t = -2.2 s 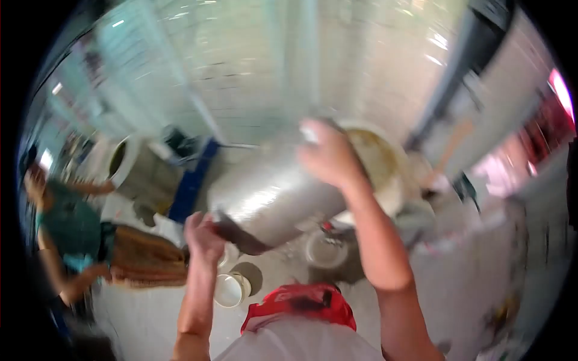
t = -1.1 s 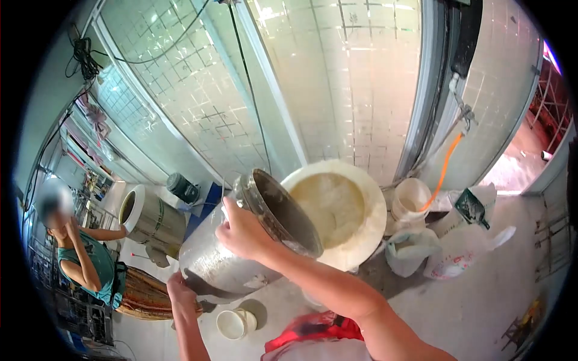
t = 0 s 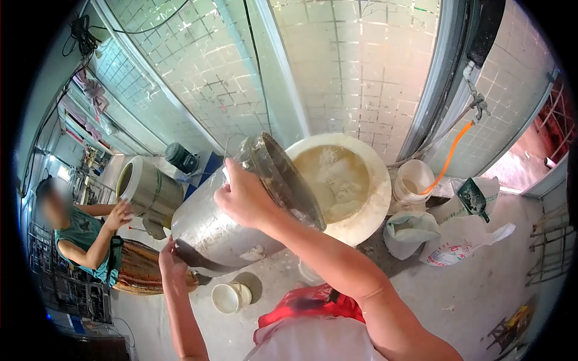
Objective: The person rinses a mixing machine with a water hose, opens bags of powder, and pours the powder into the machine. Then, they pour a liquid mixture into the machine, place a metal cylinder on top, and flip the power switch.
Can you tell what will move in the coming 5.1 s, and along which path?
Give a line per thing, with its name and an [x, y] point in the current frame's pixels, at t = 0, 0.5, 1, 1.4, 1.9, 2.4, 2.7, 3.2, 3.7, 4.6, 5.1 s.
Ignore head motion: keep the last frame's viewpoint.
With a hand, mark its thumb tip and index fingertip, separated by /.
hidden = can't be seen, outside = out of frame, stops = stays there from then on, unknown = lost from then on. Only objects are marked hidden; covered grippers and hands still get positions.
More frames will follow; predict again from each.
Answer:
large metal bucket: [242, 208] [243, 209] [244, 209] [251, 212] [229, 250] [231, 262] [225, 254] [232, 216] [236, 203] [237, 198] [238, 199]
left hand: [171, 242]/[172, 231] [172, 242]/[173, 231] [171, 242]/[173, 232] [189, 253]/[196, 245] [222, 290]/[227, 288] [229, 309]/[233, 308] [219, 298]/[223, 299] [217, 259]/[220, 260] [216, 240]/[219, 242] [213, 229]/[216, 231] [213, 226]/[217, 228]
right hand: [223, 188]/[232, 161] [224, 190]/[232, 164] [225, 190]/[233, 164] [208, 200]/[213, 181] [192, 242]/[187, 227] [193, 260]/[191, 251] [198, 243]/[200, 242] [214, 202]/[217, 204] [226, 185]/[228, 187] [230, 182]/[232, 185] [232, 183]/[234, 186]

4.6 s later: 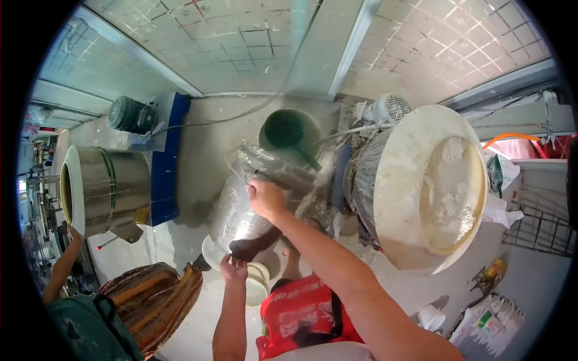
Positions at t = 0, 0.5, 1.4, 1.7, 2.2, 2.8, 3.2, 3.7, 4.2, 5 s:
large metal bucket: [259, 200] [262, 203] [261, 195] [262, 196] [261, 206] [251, 326] outside outside hidden [554, 265]
left hand: [227, 254]/[232, 253] [227, 252]/[233, 251] [230, 254]/[232, 251] [230, 254]/[233, 252] [241, 263]/[244, 261] [246, 326]/[249, 322] outside unknown
right hand: [249, 186]/[254, 189] [252, 186]/[255, 188] [254, 182]/[257, 184] [256, 180]/[259, 181] [251, 204]/[256, 204] outside outside unknown

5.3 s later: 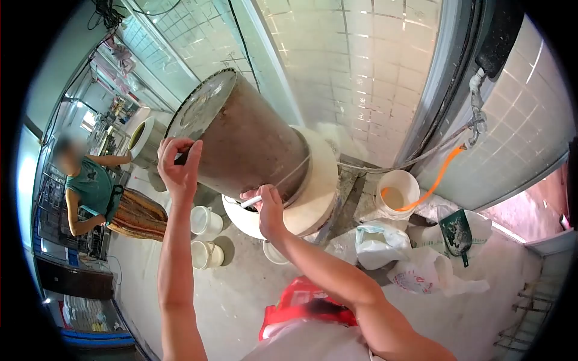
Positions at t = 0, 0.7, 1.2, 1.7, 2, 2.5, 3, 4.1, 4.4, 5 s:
large metal bucket: [240, 140] [222, 145] [224, 145] [239, 143] [245, 141] [254, 138] [251, 129] [241, 137] [238, 140] [236, 141]
left hand: [197, 144]/[191, 147] [204, 143]/[192, 145] [198, 138]/[188, 139] [200, 132]/[188, 139] [200, 131]/[188, 142] [187, 138]/[182, 141] [189, 140]/[180, 149] unknown
right hand: [263, 186]/[258, 192] [255, 195]/[253, 200] [264, 207]/[258, 209] [276, 217]/[269, 218] [299, 224]/[294, 225] [509, 77]/[509, 74] unknown

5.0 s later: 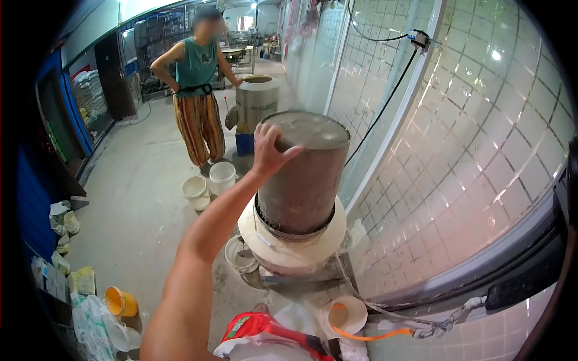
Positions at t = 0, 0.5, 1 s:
large metal bucket: [300, 174] [299, 172] [314, 175]

